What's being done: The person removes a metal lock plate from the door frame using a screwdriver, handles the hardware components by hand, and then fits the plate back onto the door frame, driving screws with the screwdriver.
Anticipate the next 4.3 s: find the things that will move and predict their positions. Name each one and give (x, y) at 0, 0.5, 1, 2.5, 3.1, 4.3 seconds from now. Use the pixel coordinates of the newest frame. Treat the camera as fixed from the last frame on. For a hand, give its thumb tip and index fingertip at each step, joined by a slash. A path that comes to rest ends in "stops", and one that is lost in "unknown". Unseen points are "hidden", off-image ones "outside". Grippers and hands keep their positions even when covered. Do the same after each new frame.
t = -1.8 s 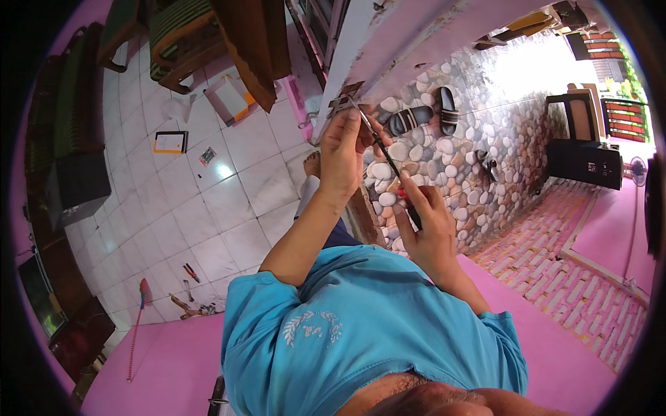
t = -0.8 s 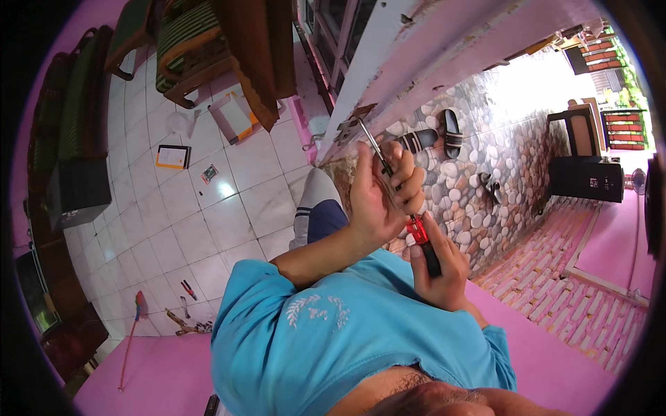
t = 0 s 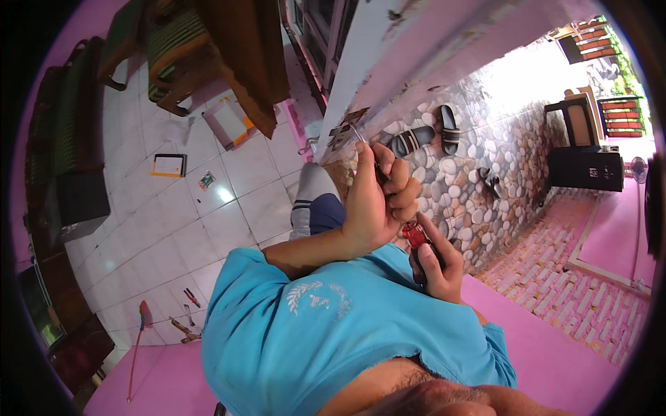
long screwdriver with red and black handle: (411, 227) (407, 219) (406, 228) (402, 212) (403, 205) (419, 261)
left hand: (358, 140)/(385, 168) (354, 132)/(379, 155) (358, 140)/(382, 166) (350, 127)/(374, 150) (349, 124)/(379, 146) (352, 134)/(325, 114)
right hand: (420, 245)/(418, 215) (407, 246)/(420, 211) (406, 250)/(418, 215) (401, 231)/(414, 198) (411, 220)/(407, 194) (424, 274)/(419, 256)

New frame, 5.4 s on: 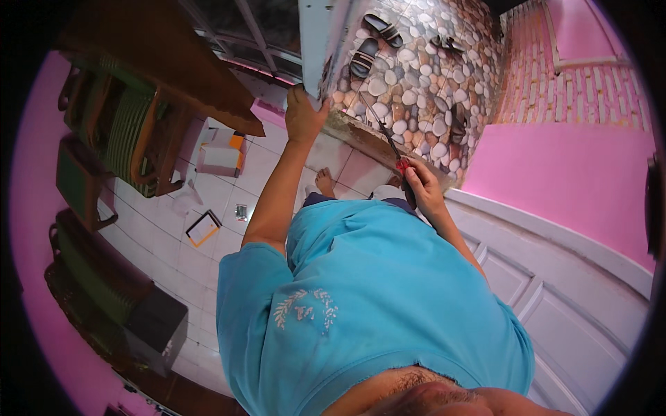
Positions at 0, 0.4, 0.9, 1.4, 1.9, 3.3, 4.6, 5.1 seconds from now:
long screwdriver with red and black handle: (400, 161) (403, 165) (394, 172) (386, 188) (366, 206) (332, 70) (330, 65) (364, 79)
left hand: (330, 101)/(303, 86) (326, 106)/(304, 88) (322, 102)/(305, 93) (323, 99)/(304, 89) (305, 95)/(291, 95) (313, 82)/(291, 80) (307, 86)/(285, 76) (318, 85)/(292, 81)
right hand: (409, 170)/(400, 159) (409, 174)/(402, 164) (399, 183)/(392, 174) (390, 199)/(384, 191) (368, 215)/(363, 209) (317, 80)/(329, 62) (312, 84)/(324, 63) (352, 84)/(346, 81)

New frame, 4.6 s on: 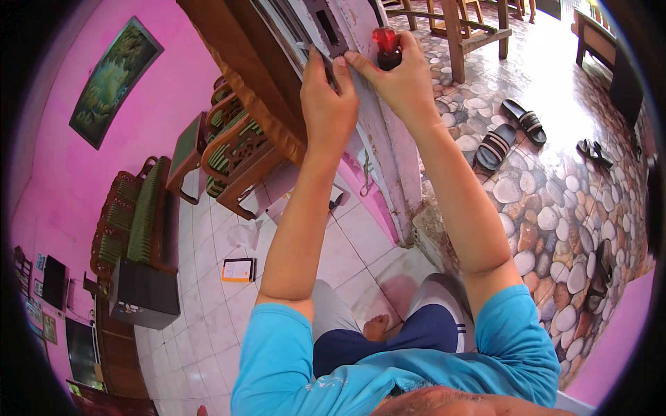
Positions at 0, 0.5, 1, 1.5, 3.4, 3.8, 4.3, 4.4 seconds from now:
long screwdriver with red and black handle: (386, 40) (440, 57) (434, 54) (410, 32) (436, 41) outside outside outside
metal lock strike plate: (326, 23) (332, 31) (343, 32) (341, 7) outside stops
left hand: (341, 61)/(319, 51) (358, 61)/(318, 49) (374, 55)/(331, 49) (379, 56)/(341, 46) (348, 70)/(337, 56) outside outside outside
right hand: (350, 59)/(383, 44) (412, 57)/(413, 67) (396, 56)/(413, 65) (373, 33)/(396, 40) (426, 57)/(430, 52) (481, 18)/outside outside outside

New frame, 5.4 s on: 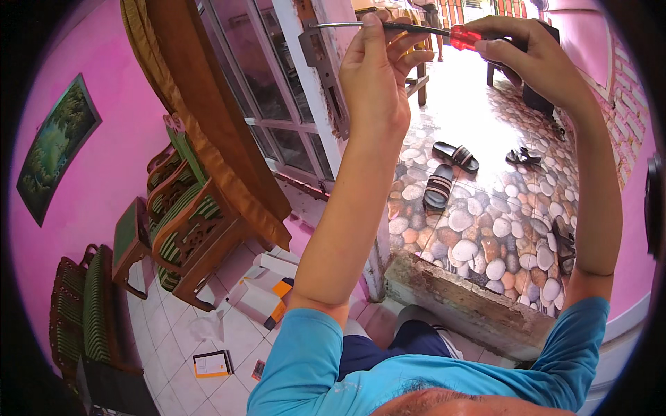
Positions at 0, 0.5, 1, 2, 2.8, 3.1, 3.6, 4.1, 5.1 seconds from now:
long screwdriver with red and black handle: (450, 34) (453, 32) (449, 28) (446, 35) (441, 4) (438, 10) (449, 11) (468, 21) (449, 18)
left hand: (369, 18)/(389, 15) (368, 16)/(390, 13) (367, 12)/(390, 10) (354, 20)/(377, 14) (349, 15)/(366, 4) (344, 18)/(357, 5) (353, 18)/(369, 11) (334, 124)/(299, 110) (339, 125)/(303, 106)
right hand: (487, 47)/(469, 33) (488, 42)/(470, 29) (488, 37)/(472, 23) (477, 34)/(456, 31) (481, 28)/(469, 9) (482, 10)/(470, 6) outside/(509, 30) (503, 12)/(519, 49) (478, 29)/(456, 7)

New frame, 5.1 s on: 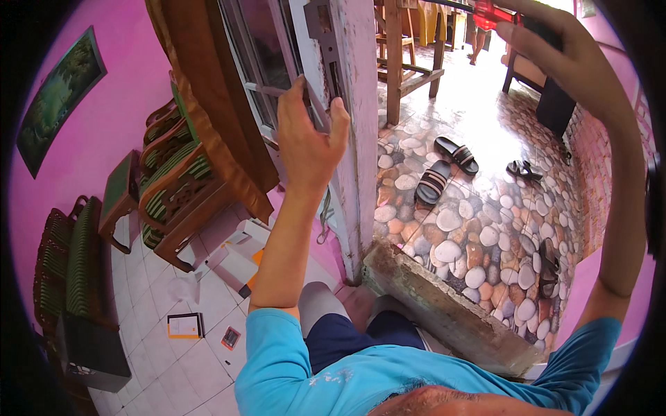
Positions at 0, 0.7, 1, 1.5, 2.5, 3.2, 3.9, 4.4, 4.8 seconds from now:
long screwdriver with red and black handle: (480, 11) outside (475, 2) (473, 11) (477, 7) hidden hidden (498, 20) (481, 11)
metal lock strike plate: (328, 46) (331, 43) (330, 45) (329, 44) (330, 43) (339, 54) (336, 59) (329, 46) (332, 47)
right hand: (511, 29)/(490, 3) (507, 10)/outside (490, 12)/(507, 5) (499, 29)/outside (513, 48)/(500, 7) (500, 22)/(506, 2) (477, 15)/(499, 4) (510, 35)/(523, 25) (524, 67)/(517, 39)

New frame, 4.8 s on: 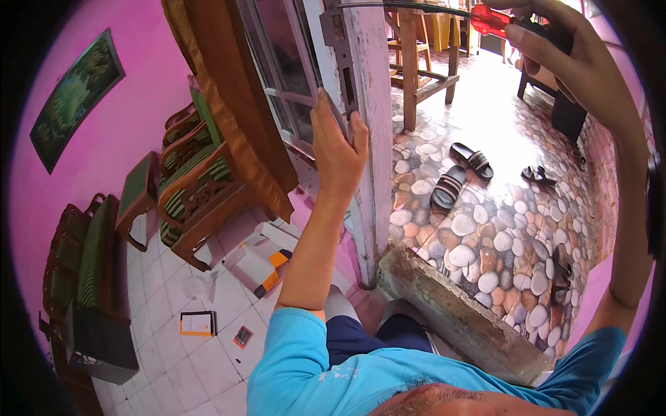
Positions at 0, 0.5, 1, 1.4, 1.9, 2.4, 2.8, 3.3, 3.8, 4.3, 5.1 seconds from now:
long screwdriver with red and black handle: (476, 17) (472, 22) (504, 16) (529, 149) (406, 107) (397, 100) (396, 104) (418, 131) (394, 285) (381, 312) (379, 311)
right hand: (518, 66)/(510, 40) (519, 41)/(522, 28) (531, 47)/(534, 25) (528, 157)/(517, 150) (372, 118)/(394, 109) (360, 115)/(393, 104) (361, 115)/(392, 109) (395, 135)/(407, 132) (383, 289)/(392, 293) (376, 320)/(382, 321) (374, 318)/(381, 321)

